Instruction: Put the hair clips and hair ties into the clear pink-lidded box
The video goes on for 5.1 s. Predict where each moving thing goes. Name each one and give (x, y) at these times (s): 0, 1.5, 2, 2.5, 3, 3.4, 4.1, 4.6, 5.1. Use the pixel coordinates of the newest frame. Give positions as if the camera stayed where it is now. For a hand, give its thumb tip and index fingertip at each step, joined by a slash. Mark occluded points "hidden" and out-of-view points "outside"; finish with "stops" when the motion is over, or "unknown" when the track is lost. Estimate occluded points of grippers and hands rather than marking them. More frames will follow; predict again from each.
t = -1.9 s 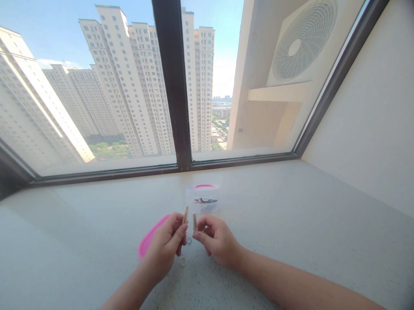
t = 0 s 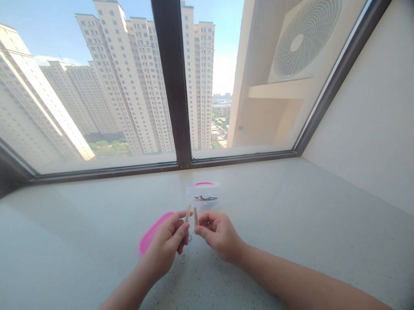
beige hair clip: (188, 214) (188, 218) (189, 218) (195, 243) (195, 241) (206, 200) stops
beige hair clip: (196, 217) (192, 218) (192, 219) (197, 241) (198, 242) (207, 204) (211, 201) stops
pink oval tray: (156, 232) (156, 232) (156, 232) (156, 232) (156, 232) (156, 232) (156, 232) (165, 231) (178, 213)
left hand: (191, 222)/(193, 215) (196, 223)/(195, 231) (197, 225)/(196, 237) (198, 249)/(192, 259) (197, 232)/(193, 249) (183, 211)/(186, 223) (169, 206)/(168, 213) (163, 241)/(166, 220) (175, 218)/(179, 199)
right hand: (193, 230)/(198, 229) (193, 229)/(200, 231) (191, 233)/(200, 234) (197, 234)/(201, 232) (199, 228)/(201, 228) (214, 198)/(215, 202) (218, 197)/(218, 198) (219, 197)/(214, 194) (212, 201)/(216, 179)

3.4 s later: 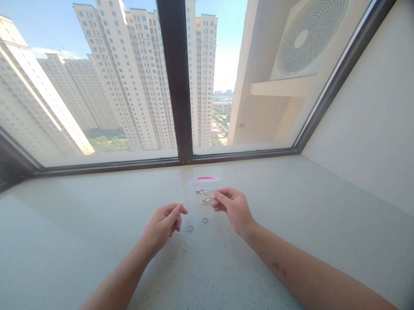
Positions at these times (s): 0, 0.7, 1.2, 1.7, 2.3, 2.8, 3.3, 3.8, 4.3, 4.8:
pink oval tray: (162, 222) (162, 222) (167, 221) (178, 201) (205, 190) stops
clear plastic box with pink-handled lid: (204, 191) (204, 191) (204, 191) (204, 191) (203, 199) stops
left hand: (184, 204)/(187, 215) (170, 199)/(170, 206) (165, 232)/(167, 213) (176, 210)/(180, 193) (202, 198)/(205, 188) (207, 200)/(208, 189) (207, 200)/(204, 183) (204, 207)/(204, 188) (200, 198)/(204, 186) (202, 199)/(203, 184)
right hand: (214, 192)/(215, 196) (218, 191)/(218, 193) (219, 192)/(214, 189) (212, 195)/(216, 174) (208, 199)/(213, 174) (213, 187)/(210, 181) (207, 196)/(207, 188) (209, 197)/(208, 190) (210, 194)/(206, 190) (208, 194)/(202, 185)

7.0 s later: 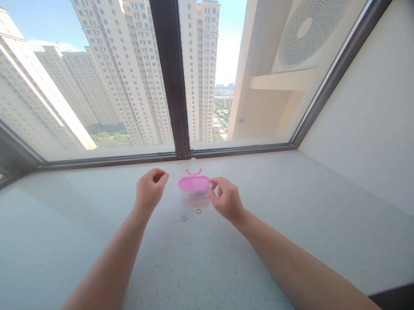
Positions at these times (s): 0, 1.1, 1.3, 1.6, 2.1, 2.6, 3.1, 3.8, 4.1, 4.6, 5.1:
dark hair tie: (184, 218) hidden hidden (185, 180) (184, 181) (178, 179) (189, 208) (189, 200) (190, 202) (192, 203) (188, 197)
dark hair tie: (199, 211) (197, 211) (197, 211) (198, 210) (199, 210) (200, 211) (191, 213) (191, 202) (193, 203) (194, 204) (196, 200)
left hand: (168, 177)/(168, 180) (179, 207)/(182, 212) (180, 204)/(182, 208) (183, 182)/(186, 184) (181, 182)/(187, 186) (175, 179)/(180, 180) (190, 207)/(195, 208) (191, 199)/(191, 203) (192, 201)/(191, 204) (195, 203)/(195, 206) (192, 198)/(190, 202)
right hand: (209, 190)/(208, 185) (198, 214)/(196, 216) (197, 215)/(195, 215) (198, 214)/(195, 213) (201, 212)/(197, 213) (202, 213)/(201, 216) (192, 215)/(193, 214) (193, 208)/(190, 206) (194, 204)/(191, 205) (194, 203)/(192, 206) (196, 200)/(196, 205)

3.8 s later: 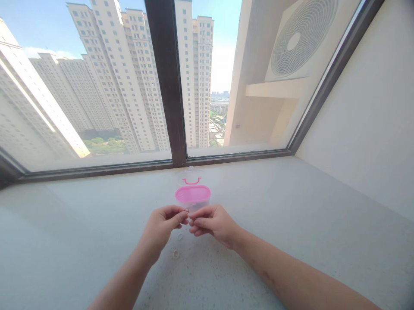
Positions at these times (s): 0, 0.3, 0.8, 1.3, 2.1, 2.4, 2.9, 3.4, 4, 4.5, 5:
dark hair tie: (187, 214) (188, 216) (191, 217) (186, 210) (186, 209) (186, 208) (178, 201) (180, 203) (179, 203) (180, 204) (187, 210)
dark hair tie: (190, 216) (192, 217) (193, 218) (195, 214) (196, 211) (196, 211) (197, 210) (195, 212) (194, 214) (197, 210) (198, 208)
left hand: (189, 212)/(189, 216) (190, 214)/(190, 217) (193, 216)/(193, 220) (190, 211)/(188, 216) (189, 210)/(187, 213) (189, 208)/(187, 212) (181, 201)/(179, 206) (182, 203)/(181, 207) (182, 203)/(180, 207) (183, 205)/(181, 209) (188, 212)/(187, 216)
right hand: (192, 223)/(188, 219) (193, 218)/(189, 218) (193, 217)/(190, 220) (195, 214)/(194, 218) (196, 212)/(196, 216) (196, 211)/(197, 217) (198, 212)/(197, 216) (197, 213)/(195, 217) (195, 214)/(196, 221) (198, 209)/(198, 215) (199, 207)/(198, 213)

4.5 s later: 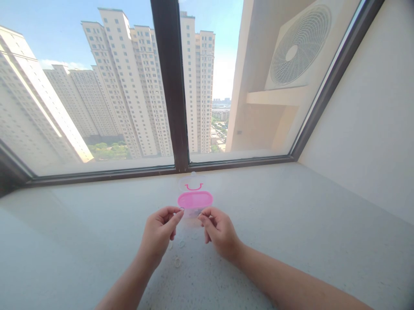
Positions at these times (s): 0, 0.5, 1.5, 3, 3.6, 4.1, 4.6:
dark hair tie: (182, 210) (189, 216) (189, 216) (188, 217) (189, 218) (189, 218) (195, 221)
left hand: (185, 210)/(183, 215) (191, 218)/(189, 223) (191, 218)/(189, 222) (188, 217)/(190, 219) (190, 217)/(192, 220) (191, 217)/(192, 221) (194, 226)/(197, 228)

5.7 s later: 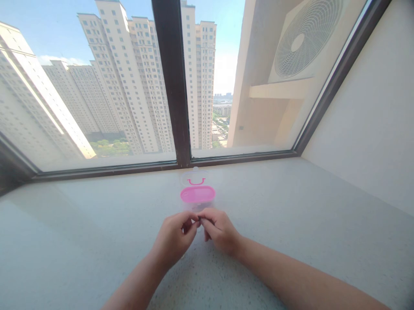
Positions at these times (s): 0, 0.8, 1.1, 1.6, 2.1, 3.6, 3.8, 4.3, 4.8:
dark hair tie: (199, 220) (197, 216) (204, 207) (211, 189) stops
dark hair tie: (201, 220) (199, 216) (205, 207) (211, 189) stops
pale hair tie: hidden hidden hidden hidden (186, 231) (198, 214) (200, 218) (202, 219) (185, 194)
left hand: (196, 223)/(199, 226) (200, 217)/(196, 221) (194, 212)/(192, 210) (182, 226)/(182, 228) (183, 234)/(187, 234) (199, 218)/(195, 217) (203, 223)/(199, 221) (203, 222)/(201, 223) (185, 195)/(184, 198)
right hand: (201, 221)/(192, 225) (199, 219)/(200, 219) (206, 209)/(207, 210) (214, 191)/(211, 193) (215, 189)/(213, 191) (205, 213)/(207, 212) (202, 219)/(203, 217) (205, 219)/(203, 217) (211, 211)/(208, 209)

